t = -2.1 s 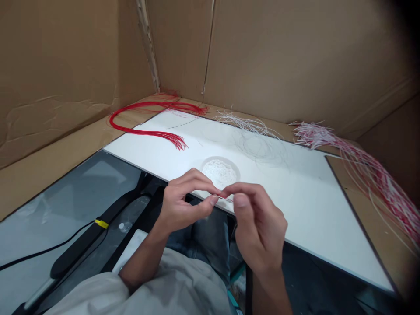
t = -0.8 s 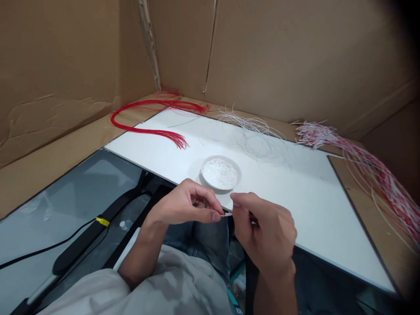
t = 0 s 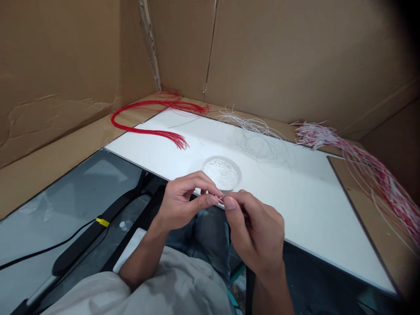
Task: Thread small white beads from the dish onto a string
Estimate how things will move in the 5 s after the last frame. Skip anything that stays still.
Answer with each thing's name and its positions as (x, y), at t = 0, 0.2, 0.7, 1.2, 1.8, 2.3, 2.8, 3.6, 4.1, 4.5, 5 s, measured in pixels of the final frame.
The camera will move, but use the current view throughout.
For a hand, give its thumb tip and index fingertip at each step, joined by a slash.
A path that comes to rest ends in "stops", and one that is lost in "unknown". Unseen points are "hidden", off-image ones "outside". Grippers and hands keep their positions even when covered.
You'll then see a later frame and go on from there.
thin red-tipped string with white beads: (220, 200) (223, 202) (226, 200) (228, 197) (224, 194) (223, 194) (224, 196) (220, 191) (216, 197) (216, 197) (218, 195)
left hand: (221, 201)/(224, 197) (222, 203)/(224, 199) (226, 201)/(222, 197) (229, 199)/(230, 197) (223, 192)/(223, 193) (223, 193)/(223, 193) (225, 197)/(226, 194) (220, 190)/(218, 191) (216, 194)/(214, 196) (214, 193)/(210, 196) (216, 195)/(211, 192)
right hand: (225, 200)/(222, 208) (229, 202)/(227, 218) (233, 198)/(225, 211) (233, 198)/(225, 207) (225, 195)/(219, 203) (227, 193)/(217, 200) (229, 191)/(226, 208) (223, 195)/(220, 199) (219, 197)/(213, 193) (220, 198)/(218, 197) (222, 199)/(219, 202)

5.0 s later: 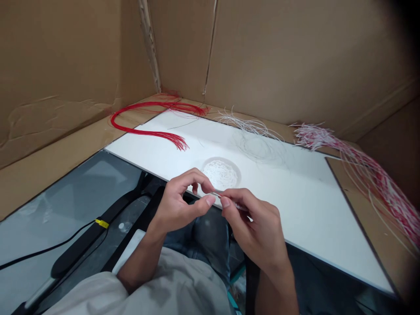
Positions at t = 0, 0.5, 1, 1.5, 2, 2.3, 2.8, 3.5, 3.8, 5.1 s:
thin red-tipped string with white beads: (219, 196) (225, 187) (245, 178) (267, 183) (268, 187) (260, 191) (251, 189) (251, 190) (250, 189) (247, 189)
left hand: (216, 196)/(212, 193) (227, 187)/(224, 191) (247, 163)/(240, 168) (252, 188)/(246, 168) (247, 208)/(246, 211) (243, 198)/(244, 199) (236, 197)/(241, 200) (234, 197)/(238, 200) (234, 198)/(237, 200) (224, 197)/(228, 199)
right hand: (223, 200)/(220, 203) (225, 189)/(219, 196) (247, 177)/(237, 187) (273, 173)/(256, 183) (288, 170)/(276, 183) (291, 172)/(271, 178) (238, 197)/(236, 188) (237, 196)/(235, 192) (244, 193)/(240, 187) (247, 190)/(242, 189)

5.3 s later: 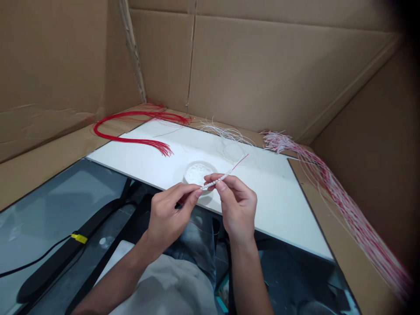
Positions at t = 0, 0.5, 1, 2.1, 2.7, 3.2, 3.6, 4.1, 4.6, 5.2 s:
thin red-tipped string with white beads: (214, 182) (215, 183) (215, 183) (230, 184) (231, 177) (228, 176) (220, 181) (216, 183) (217, 179) (220, 179)
left hand: (199, 191)/(202, 192) (198, 191)/(201, 192) (198, 191)/(202, 192) (212, 196)/(213, 204) (211, 179)/(212, 182) (211, 171)/(211, 173) (211, 175)/(210, 176) (210, 179)/(209, 177) (211, 176)/(211, 175) (209, 175)/(208, 172)
right hand: (216, 182)/(212, 179) (216, 182)/(212, 183) (216, 183)/(212, 184) (241, 174)/(228, 177) (230, 173)/(226, 179) (227, 171)/(224, 175) (217, 177)/(217, 184) (216, 182)/(215, 188) (216, 177)/(215, 182) (214, 177)/(212, 179)

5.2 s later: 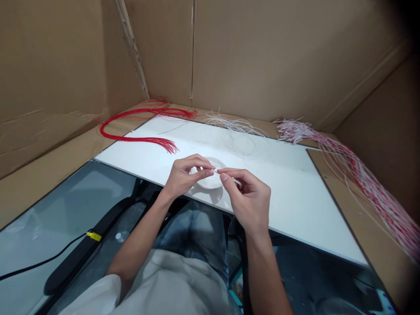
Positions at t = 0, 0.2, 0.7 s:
thin red-tipped string with white beads: (229, 178) (230, 189) (229, 181)
left hand: (216, 173)/(215, 170) (215, 177)/(213, 173) (224, 184)/(220, 175)
right hand: (222, 176)/(220, 177) (220, 185)/(217, 186) (226, 184)/(225, 185)

